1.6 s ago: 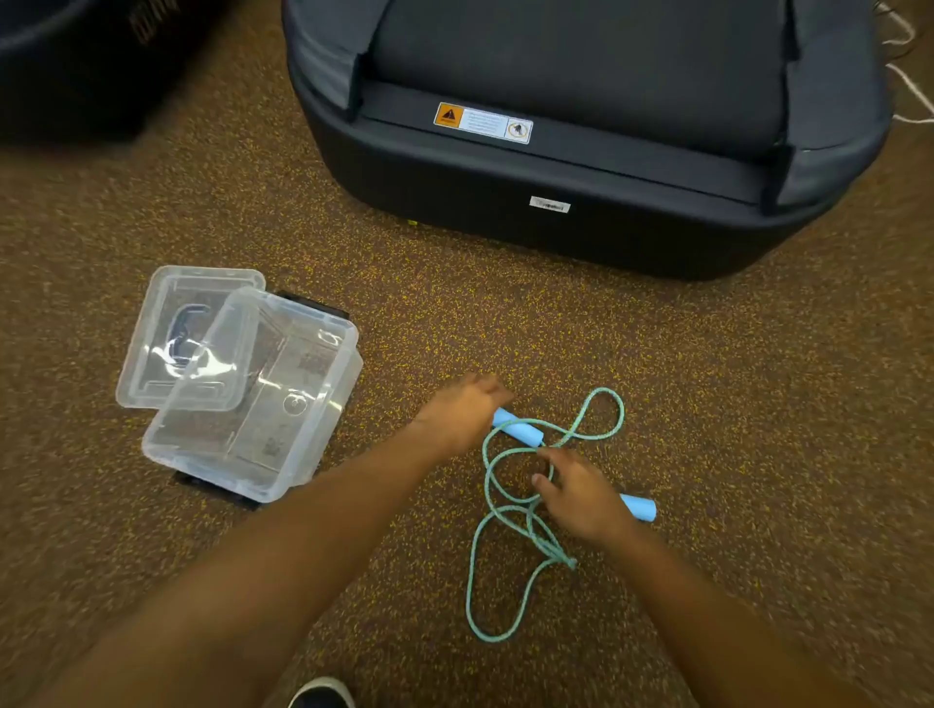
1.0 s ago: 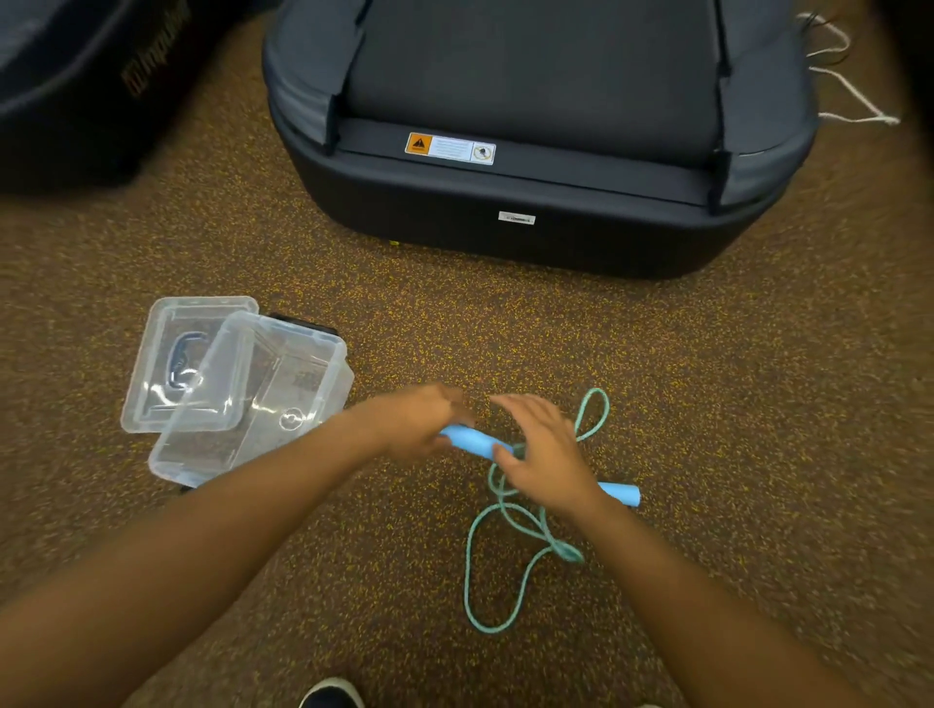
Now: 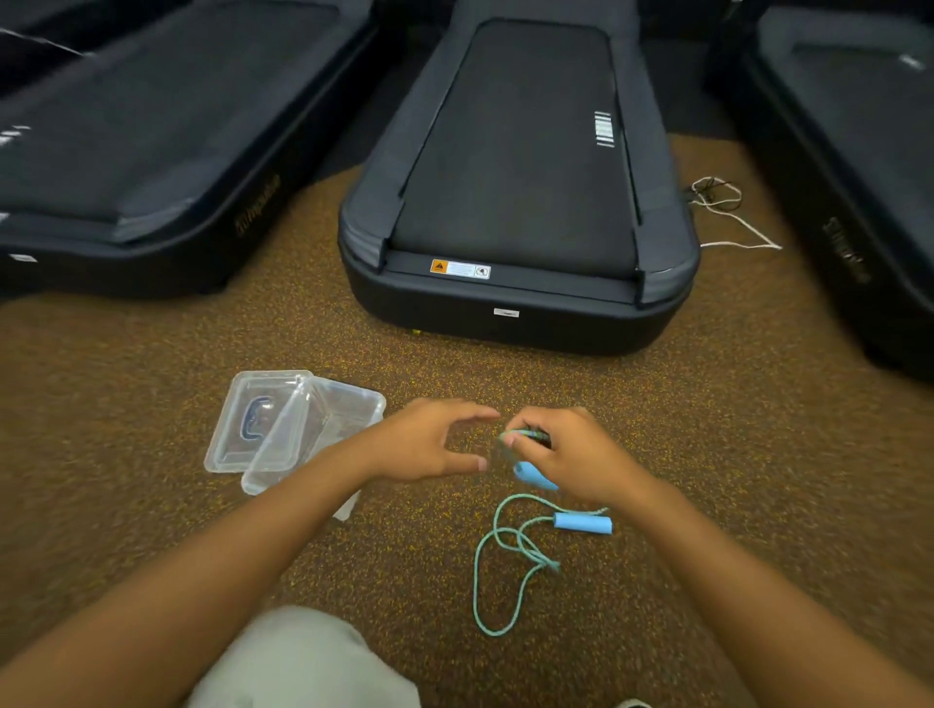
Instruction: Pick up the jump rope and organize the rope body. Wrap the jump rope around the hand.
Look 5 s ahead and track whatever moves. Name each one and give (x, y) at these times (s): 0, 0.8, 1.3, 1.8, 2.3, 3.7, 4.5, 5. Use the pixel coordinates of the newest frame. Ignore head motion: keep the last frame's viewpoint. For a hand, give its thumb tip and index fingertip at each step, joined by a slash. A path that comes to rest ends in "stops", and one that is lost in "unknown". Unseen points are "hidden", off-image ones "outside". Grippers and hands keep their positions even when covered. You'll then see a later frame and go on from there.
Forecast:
green jump rope with blue handles: (531, 504) (529, 615) (516, 642) (541, 658) (528, 636) (465, 581) (474, 611) (477, 589)
left hand: (487, 464)/(498, 408) (518, 481)/(515, 530) (478, 449)/(480, 516) (524, 473)/(512, 543) (548, 495)/(544, 555) (459, 400)/(514, 391) (534, 504)/(582, 562) (525, 479)/(579, 545)
right hand: (506, 439)/(505, 445) (537, 456)/(535, 464) (603, 458)/(596, 467) (595, 452)/(586, 470) (561, 441)/(541, 452) (464, 585)/(508, 625) (524, 513)/(522, 510) (535, 465)/(521, 456)

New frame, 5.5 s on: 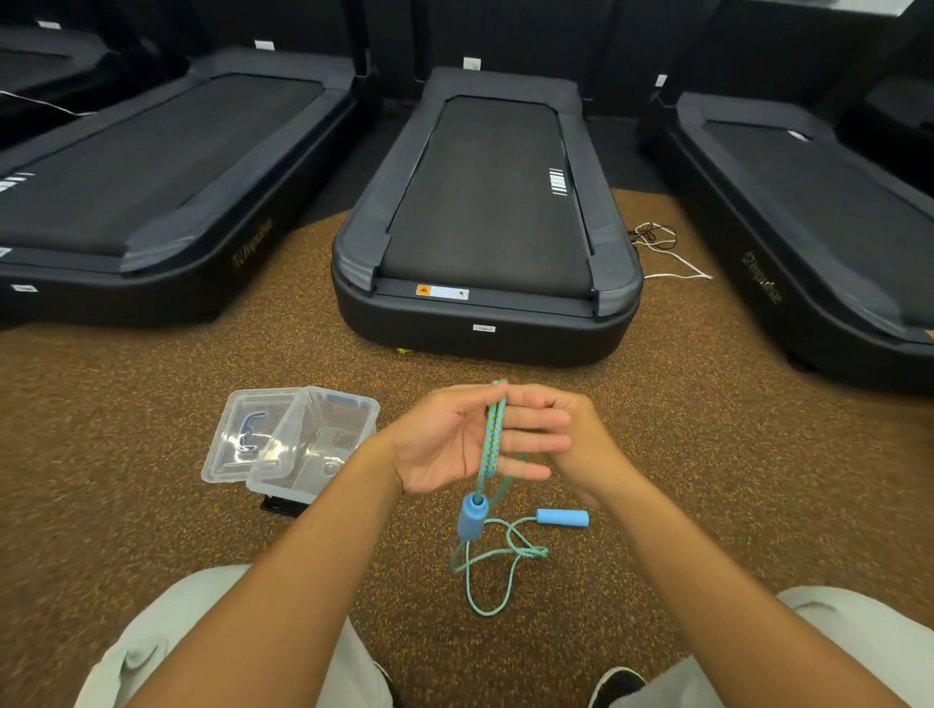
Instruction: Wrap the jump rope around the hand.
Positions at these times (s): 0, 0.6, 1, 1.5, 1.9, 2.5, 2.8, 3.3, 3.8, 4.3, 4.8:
green jump rope with blue handles: (486, 474) (466, 458) (455, 450) (465, 449) (471, 447) (476, 465) (476, 463) (473, 458) (470, 446) (460, 428) (449, 426)
left hand: (518, 390)/(556, 413) (474, 359)/(517, 363) (470, 356)/(513, 362) (470, 357)/(513, 363) (482, 368)/(524, 380) (505, 399)/(535, 426) (512, 411)/(534, 447) (505, 401)/(541, 417) (495, 390)/(529, 388) (470, 366)/(500, 357) (457, 355)/(482, 348)
right hand: (514, 408)/(492, 405) (465, 466)/(451, 464) (444, 504)/(463, 514) (469, 465)/(477, 473) (488, 443)/(489, 438) (513, 415)/(507, 406) (510, 412)/(517, 410) (518, 446)/(504, 422) (493, 439)/(487, 437) (464, 463)/(469, 470) (454, 485)/(467, 483)

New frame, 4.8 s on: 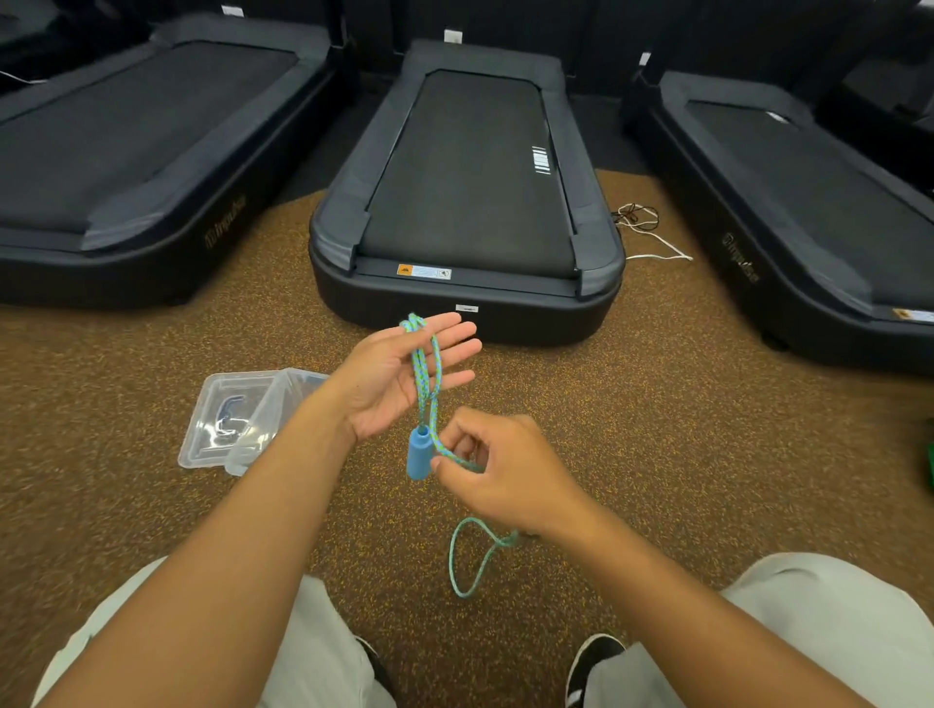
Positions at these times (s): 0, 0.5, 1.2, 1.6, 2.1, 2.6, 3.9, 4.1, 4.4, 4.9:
green jump rope with blue handles: (430, 401) (460, 430) (469, 431) (471, 444) (461, 411) (446, 399) (481, 444) (484, 450) stops
left hand: (438, 329)/(463, 323) (478, 368)/(514, 377) (505, 381)/(531, 419) (507, 387)/(532, 410) (468, 327)/(515, 342) (427, 301)/(489, 327) (496, 360)/(543, 402) (505, 384)/(554, 419) (516, 405)/(558, 430) (511, 407)/(554, 427)
right hand: (435, 460)/(449, 457) (473, 413)/(468, 405) (503, 385)/(500, 373) (508, 389)/(489, 378) (460, 444)/(448, 459) (445, 469)/(452, 494) (504, 385)/(500, 383) (509, 390)/(503, 383) (516, 387)/(507, 380) (520, 386)/(505, 383)

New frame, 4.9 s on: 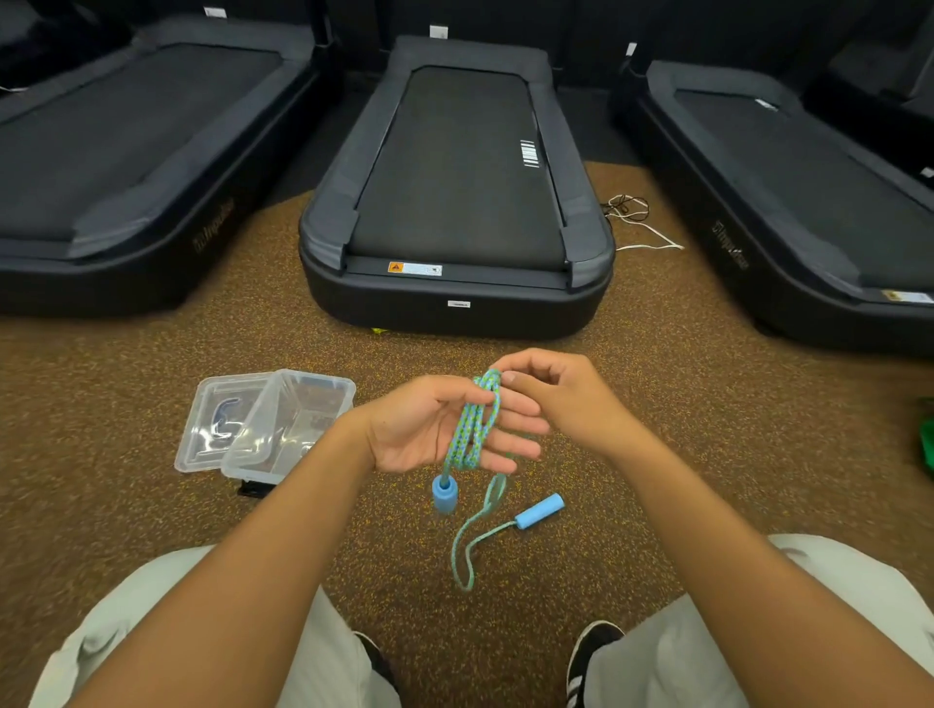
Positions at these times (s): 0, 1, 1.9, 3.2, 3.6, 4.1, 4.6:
green jump rope with blue handles: (473, 445) (444, 404) (474, 432) (438, 395) (448, 409) (458, 407) (452, 402)
left hand: (499, 398)/(543, 417) (448, 343)/(483, 334) (487, 356)/(535, 392) (426, 305)/(457, 332) (461, 335)/(491, 370) (470, 343)/(511, 352) (458, 337)/(486, 339)
right hand: (508, 377)/(493, 375) (449, 446)/(464, 459) (499, 384)/(495, 377) (481, 427)/(495, 459) (475, 402)/(471, 352) (464, 429)/(453, 444) (467, 430)/(478, 441)

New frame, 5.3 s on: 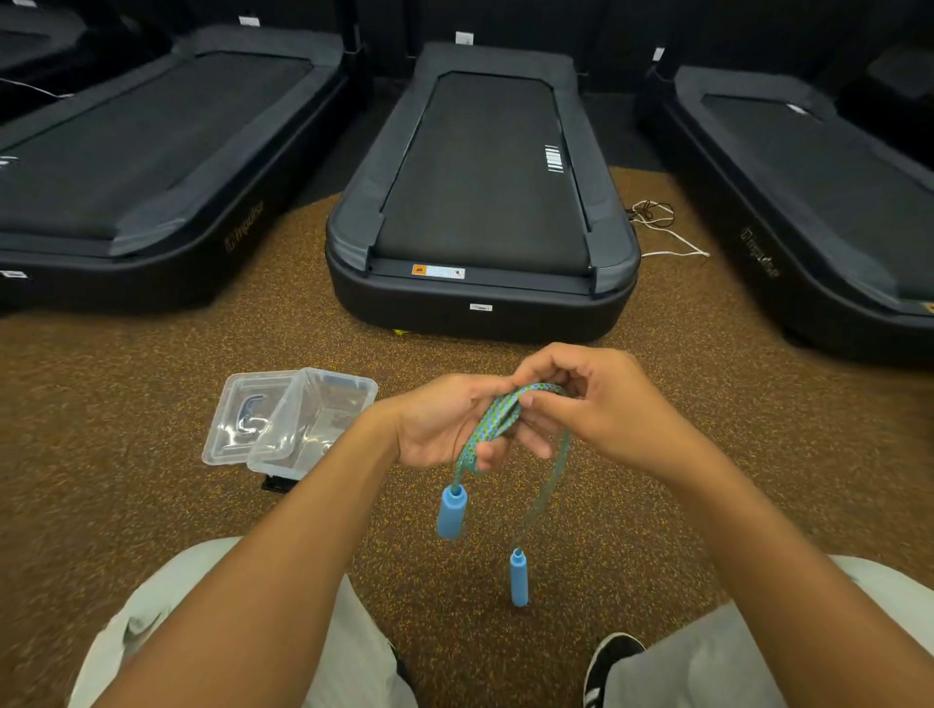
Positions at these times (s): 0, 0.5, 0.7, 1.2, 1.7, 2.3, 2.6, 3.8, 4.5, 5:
green jump rope with blue handles: (496, 426) (491, 432) (492, 426) (479, 400) (477, 388) (491, 417) (494, 433) (483, 390) (463, 379) (478, 432)
left hand: (523, 380)/(552, 424) (514, 384)/(522, 412) (513, 371)/(518, 401) (489, 328)/(532, 347) (457, 297)/(506, 324) (494, 326)/(540, 397) (514, 350)/(559, 417) (476, 316)/(531, 338) (451, 302)/(472, 320) (516, 373)/(534, 436)
right hand: (524, 400)/(514, 385) (531, 378)/(525, 372) (533, 376)/(520, 380) (486, 431)/(475, 451) (477, 434)/(500, 463) (512, 401)/(517, 406) (518, 400)/(519, 396) (516, 414)/(503, 424) (483, 446)/(489, 455) (507, 427)/(502, 421)

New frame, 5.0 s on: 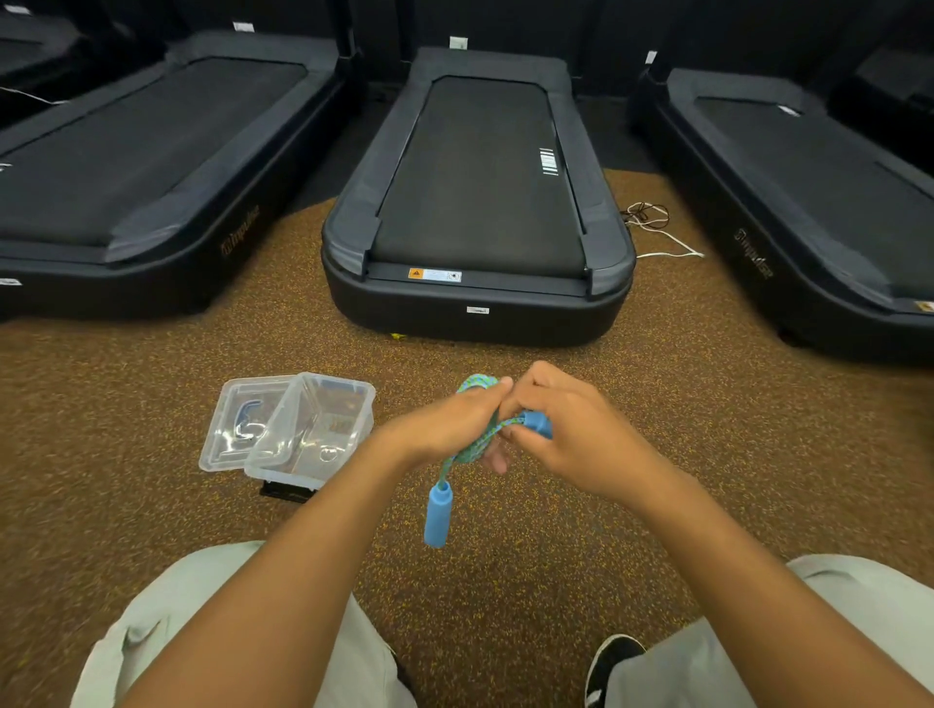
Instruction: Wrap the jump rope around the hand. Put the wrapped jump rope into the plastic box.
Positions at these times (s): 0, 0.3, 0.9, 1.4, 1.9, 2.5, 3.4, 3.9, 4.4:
green jump rope with blue handles: (476, 435) (482, 435) (469, 453) (489, 443) (463, 420) (418, 430) (323, 384) (307, 406) (314, 422)
left hand: (513, 376)/(532, 439) (506, 368)/(504, 447) (506, 366)/(501, 457) (508, 449)/(496, 437) (476, 401)/(478, 387) (434, 383)/(435, 393) (319, 343)/(317, 339) (288, 387)/(300, 388) (300, 412)/(307, 409)
right hand: (505, 430)/(500, 425) (501, 436)/(505, 402) (486, 456)/(490, 406) (500, 429)/(502, 416) (487, 410)/(480, 386) (439, 388)/(400, 394) (321, 366)/(312, 356) (302, 390)/(304, 399) (311, 414)/(314, 418)

